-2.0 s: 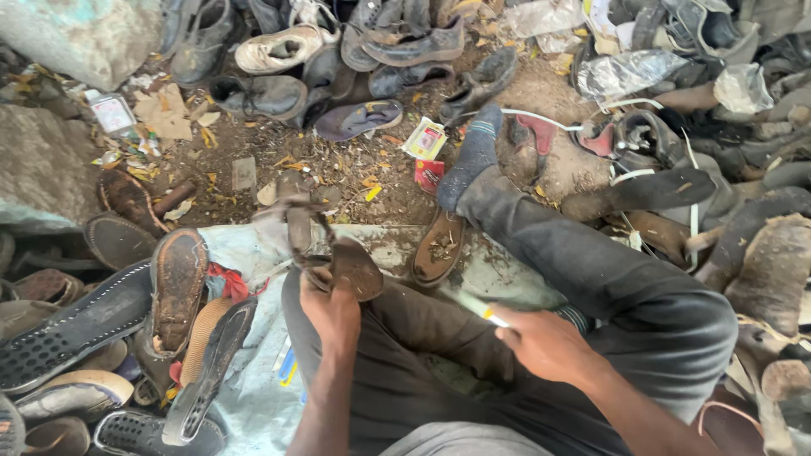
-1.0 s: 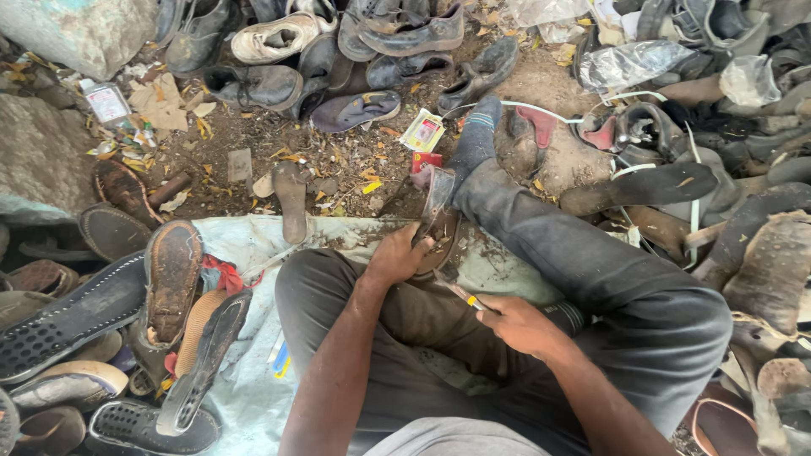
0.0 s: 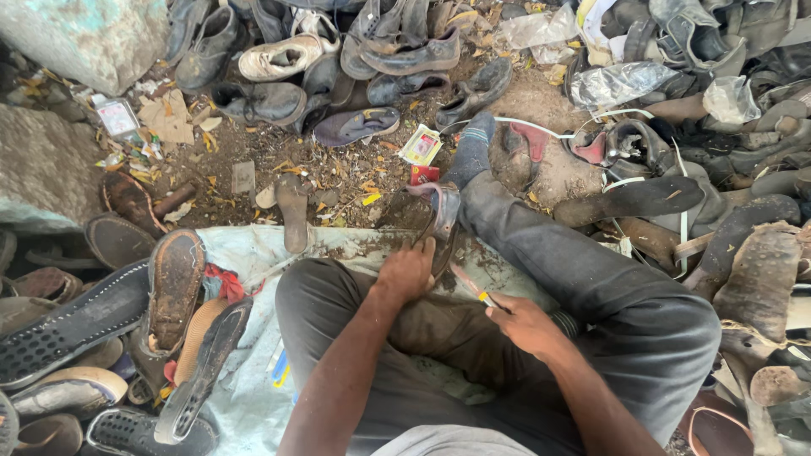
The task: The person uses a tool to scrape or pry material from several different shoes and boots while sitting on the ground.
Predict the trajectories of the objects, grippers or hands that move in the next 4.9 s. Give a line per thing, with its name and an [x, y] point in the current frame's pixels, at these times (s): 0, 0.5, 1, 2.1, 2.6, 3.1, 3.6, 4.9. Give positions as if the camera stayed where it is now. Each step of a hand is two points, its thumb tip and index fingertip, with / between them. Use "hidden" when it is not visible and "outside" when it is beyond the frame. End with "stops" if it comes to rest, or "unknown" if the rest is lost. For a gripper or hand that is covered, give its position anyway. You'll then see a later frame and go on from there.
knife with yellow and white handle: [479, 293] [462, 273] [459, 267] [450, 267] [473, 258] [442, 274] [439, 303] [469, 251]
brown sandal upper with gray strap: [424, 218] [423, 213] [422, 206] [534, 239] hidden hidden hidden hidden
brown sole with pale underside: [441, 256] [441, 256] [441, 256] [441, 256] [425, 246] hidden hidden [143, 392]
worn dark gray shoe: [478, 90] [478, 90] [478, 90] [478, 90] [478, 90] [478, 90] [479, 90] [414, 227]
left hand: [427, 275]/[425, 238] [433, 267]/[423, 230] [421, 246]/[419, 233] [556, 257]/[551, 243] [406, 243]/[404, 255] [146, 264]/[107, 244] [473, 119]/[457, 113] [411, 235]/[407, 225]
right hand: [488, 313]/[481, 298] [467, 288]/[468, 284] [468, 287]/[468, 275] [467, 295]/[466, 280] [480, 283]/[485, 261] [455, 299]/[459, 281] [441, 316]/[442, 292] [474, 279]/[479, 260]

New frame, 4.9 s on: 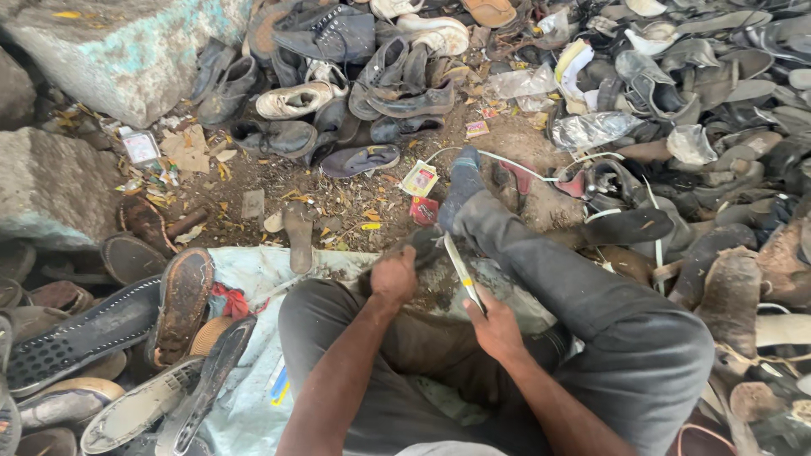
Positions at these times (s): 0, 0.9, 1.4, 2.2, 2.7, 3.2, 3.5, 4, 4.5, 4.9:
knife with yellow and white handle: [464, 276] [423, 268] [422, 276] [419, 278] [409, 283] [406, 292] [401, 290] [406, 305] [435, 287] [430, 309]
left hand: [408, 262]/[404, 252] [408, 264]/[400, 261] [407, 261]/[394, 260] [407, 260]/[392, 263] [406, 259]/[391, 261] [402, 258]/[385, 261] [403, 257]/[387, 261] [391, 277]/[387, 271] [432, 269]/[427, 269] [425, 264]/[417, 259]
right hand: [468, 303]/[473, 286] [441, 302]/[436, 270] [437, 306]/[434, 278] [427, 294]/[425, 301] [414, 297]/[411, 304] [409, 312]/[401, 311] [403, 308]/[399, 313] [412, 324]/[408, 320] [439, 300]/[435, 292] [432, 324]/[432, 318]

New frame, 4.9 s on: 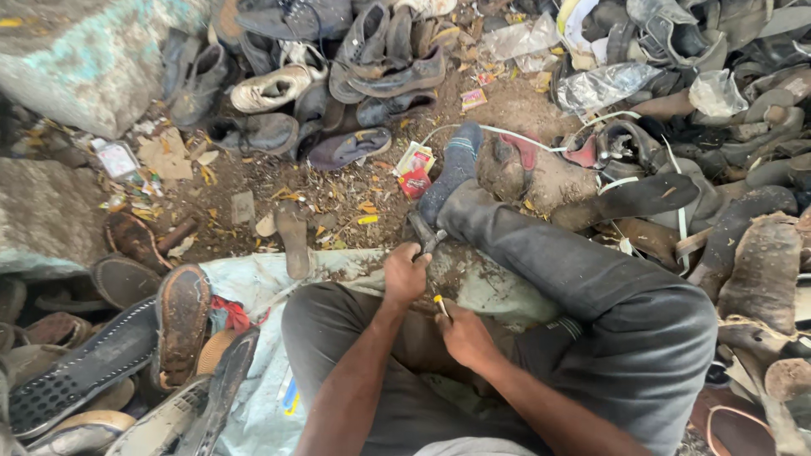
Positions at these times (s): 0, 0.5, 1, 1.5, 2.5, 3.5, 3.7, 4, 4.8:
knife with yellow and white handle: [438, 299] [442, 327] [467, 293] [461, 298] [452, 302] [464, 285] [459, 273] [459, 278] [440, 294]
worn dark gray shoe: [421, 237] [423, 245] [443, 251] [441, 251] [444, 248] [403, 256] [400, 254] stops
left hand: [429, 253]/[420, 248] [430, 254]/[427, 260] [449, 254]/[443, 256] [442, 257]/[436, 259] [440, 268]/[445, 253] [451, 258]/[444, 248] [448, 249]/[439, 240] [446, 247]/[437, 239] [426, 238]/[421, 236]
right hand: [441, 315]/[441, 308] [446, 347]/[447, 333] [466, 309]/[470, 305] [460, 315]/[462, 304] [452, 322]/[452, 306] [469, 304]/[467, 295] [465, 292]/[467, 286] [465, 297]/[463, 287] [441, 312]/[442, 302]

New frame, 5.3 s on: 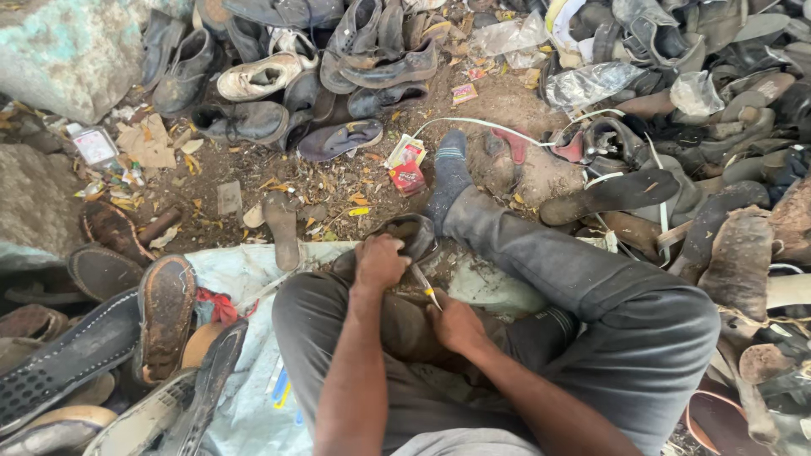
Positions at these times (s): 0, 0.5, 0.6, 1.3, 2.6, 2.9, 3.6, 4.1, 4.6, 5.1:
knife with yellow and white handle: [426, 286] [427, 282] [427, 281] [442, 259] [431, 299] [432, 299] [437, 274] [455, 260] [455, 285] [450, 299]
worn dark gray shoe: [393, 244] [394, 244] [394, 244] [417, 236] [412, 230] [412, 226] [429, 223] [439, 215] [437, 215] [431, 227]
left hand: [412, 256]/[403, 241] [407, 268]/[400, 247] [408, 264]/[403, 251] [429, 243]/[422, 240] [404, 237]/[397, 234] [407, 266]/[399, 252] [424, 250]/[417, 249] [448, 239]/[440, 238] [441, 242]/[434, 240] [436, 235]/[434, 236]
right hand: [428, 305]/[431, 295] [431, 301]/[434, 295] [431, 299]/[434, 292] [444, 275]/[445, 263] [440, 321]/[436, 304] [441, 322]/[440, 304] [440, 289]/[441, 279] [457, 273]/[459, 265] [461, 301]/[459, 289] [453, 316]/[454, 317]

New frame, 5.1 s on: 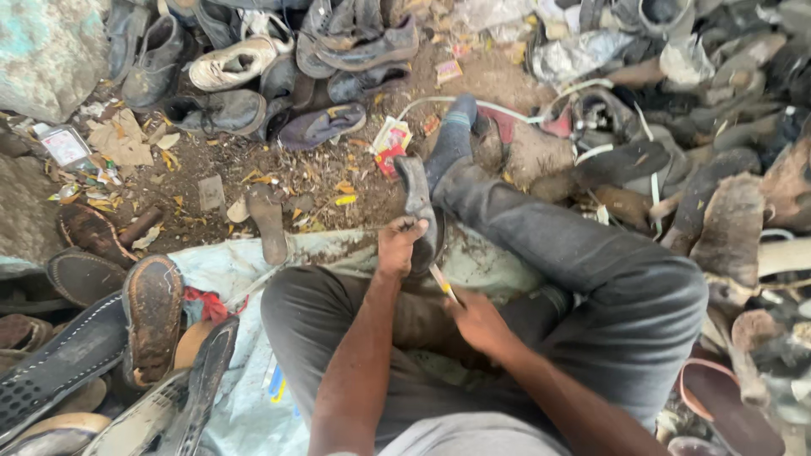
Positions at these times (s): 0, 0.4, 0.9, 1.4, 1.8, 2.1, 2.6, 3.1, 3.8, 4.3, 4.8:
knife with yellow and white handle: [444, 284] [447, 305] [447, 295] [432, 279] [422, 285] [449, 260] [420, 228] [420, 242] [452, 276] [479, 285] [424, 277]
worn dark gray shoe: [421, 213] [422, 215] [411, 214] [403, 217] [396, 223] [387, 218] [394, 203] [395, 208] [416, 241] [399, 260] [397, 259]
left hand: [427, 220]/[424, 221] [419, 220]/[418, 222] [412, 223]/[416, 225] [400, 223]/[410, 216] [392, 214]/[402, 220] [400, 237]/[379, 234] [407, 237]/[380, 230] [401, 241]/[381, 234] [413, 267]/[395, 256] [402, 285]/[394, 292] [399, 281]/[390, 289]
right hand: [447, 301]/[449, 302] [449, 331]/[454, 315] [443, 315]/[446, 310] [426, 306]/[427, 302] [416, 310]/[422, 296] [450, 286]/[452, 269] [427, 242]/[427, 236] [427, 256]/[430, 255] [465, 288]/[467, 286] [497, 303]/[487, 284] [447, 314]/[438, 273]

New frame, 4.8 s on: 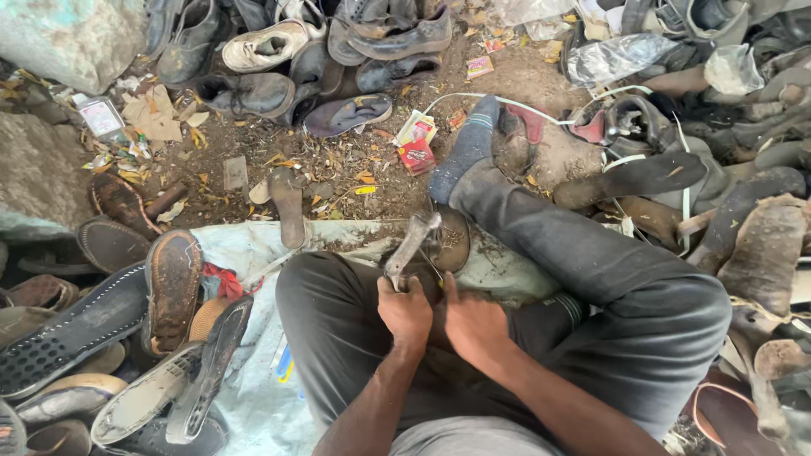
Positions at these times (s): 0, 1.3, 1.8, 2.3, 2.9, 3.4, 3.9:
knife with yellow and white handle: [437, 274] [475, 257] [466, 258] [460, 271] [455, 262] [473, 245] [465, 249]
worn dark gray shoe: [412, 253] [424, 213] [420, 196] [391, 198] [549, 224] hidden hidden
dark brown sole: [449, 241] [449, 241] [449, 241] [449, 241] [449, 241] [446, 237] [226, 268]
left hand: [412, 275]/[402, 282] [459, 267]/[423, 225] [431, 223]/[413, 214] [386, 198]/[372, 185] [565, 234]/[571, 219] [433, 232]/[438, 248] [233, 305]/[235, 291]
right hand: [457, 313]/[451, 271] [486, 277]/[478, 264] [477, 279]/[477, 287] [469, 289]/[471, 284] [465, 287]/[469, 280] [480, 272]/[480, 254] [473, 272]/[473, 258]

